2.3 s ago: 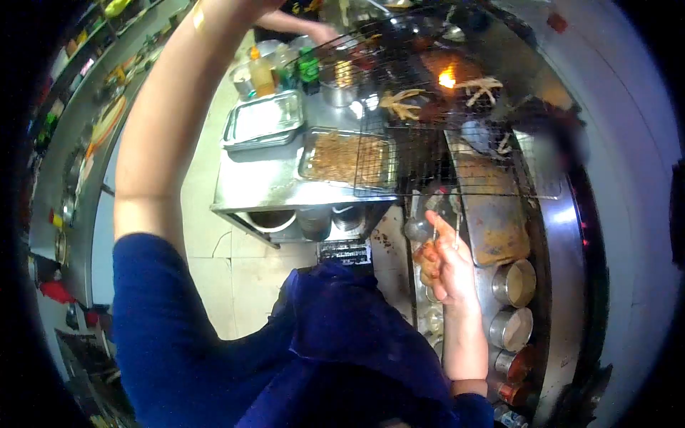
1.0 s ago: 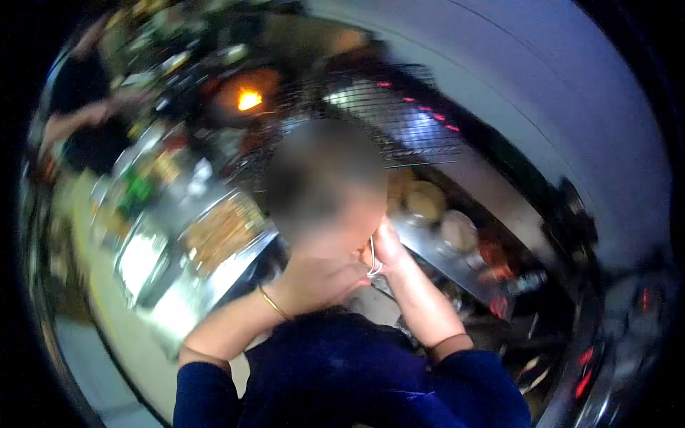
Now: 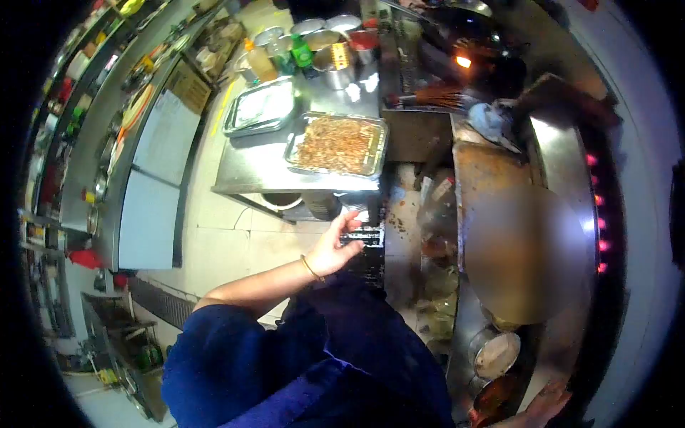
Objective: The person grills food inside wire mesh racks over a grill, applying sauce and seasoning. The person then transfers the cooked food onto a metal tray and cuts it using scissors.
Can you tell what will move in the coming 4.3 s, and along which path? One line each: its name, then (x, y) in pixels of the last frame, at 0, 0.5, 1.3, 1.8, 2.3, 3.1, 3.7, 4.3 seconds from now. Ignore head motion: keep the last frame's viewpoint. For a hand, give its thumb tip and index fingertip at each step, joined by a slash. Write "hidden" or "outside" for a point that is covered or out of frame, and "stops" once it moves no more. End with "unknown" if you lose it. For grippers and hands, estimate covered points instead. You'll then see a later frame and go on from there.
red-handled scissors: outside outside outside (453, 423) (410, 413) (324, 135) (322, 117) (325, 117)
foil-lined metal tray: (336, 146) (336, 146) (336, 146) (336, 146) (343, 147) (314, 139) stops
grilled enoki mushrooms: (336, 146) (336, 146) (336, 146) (336, 146) (336, 146) (327, 147) stops
left hand: (361, 245)/(357, 214) (265, 164)/(265, 153) (280, 148)/(285, 142) (318, 175)/(320, 165) (289, 157)/(289, 148) (283, 156)/(285, 148) stops
right hand: (570, 392)/(572, 384) (460, 244)/(476, 240) (407, 342)/(433, 343) outside (421, 410)/(423, 407) (327, 143)/(337, 134) (331, 121)/(334, 111) (329, 122)/(335, 113)

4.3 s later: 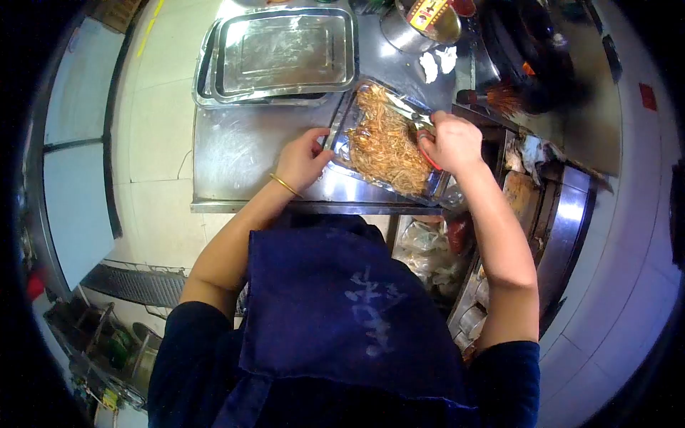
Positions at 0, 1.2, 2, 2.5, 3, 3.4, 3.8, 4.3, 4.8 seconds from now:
red-handled scissors: (421, 122) (421, 148) (402, 134) (422, 159) (417, 168) (408, 148) (417, 151) (453, 190) (436, 181)
grilled enoki mushrooms: (385, 144) (391, 138) (385, 138) (391, 134) (391, 131) (388, 133) (390, 134) (394, 135) (396, 135)
right hand: (427, 135)/(439, 125) (432, 161)/(441, 147) (416, 146)/(423, 130) (431, 169)/(436, 162) (423, 176)/(430, 168) (419, 156)/(423, 147) (424, 162)/(433, 152) (457, 199)/(464, 193) (425, 191)/(438, 183)

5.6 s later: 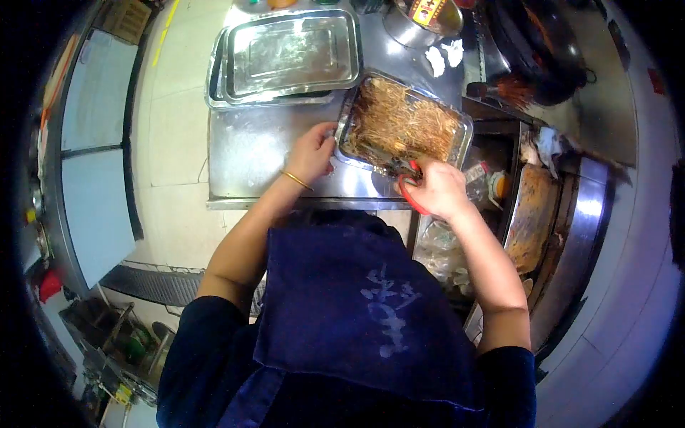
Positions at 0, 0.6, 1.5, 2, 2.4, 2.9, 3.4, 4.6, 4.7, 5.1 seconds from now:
red-handled scissors: (398, 169) (389, 173) (397, 158) (410, 183) (424, 190) (404, 176) (417, 174) (465, 183) (451, 194) (452, 195)
right hand: (405, 184)/(420, 171) (389, 190)/(395, 185) (402, 177)/(418, 164) (405, 205)/(414, 198) (426, 209)/(442, 201) (410, 194)/(426, 192) (418, 189)/(432, 184) (475, 199)/(486, 190) (464, 208)/(473, 197) (464, 212)/(472, 202)

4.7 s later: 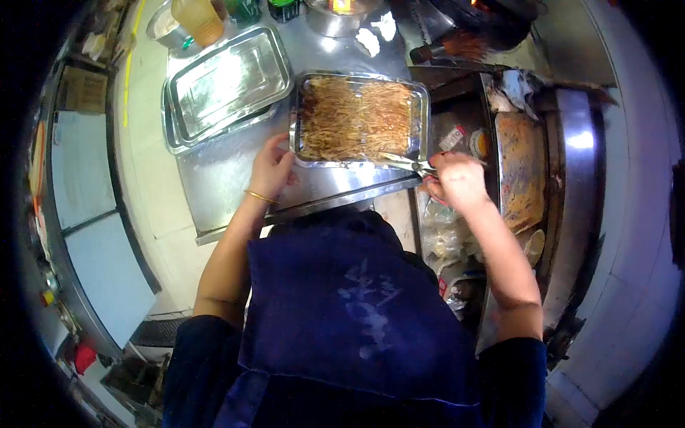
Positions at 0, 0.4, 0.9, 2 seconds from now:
red-handled scissors: (417, 166) (419, 166) (408, 146) (388, 137)
right hand: (435, 176)/(441, 163) (437, 181)/(442, 168) (417, 161)/(428, 151) (391, 153)/(403, 146)

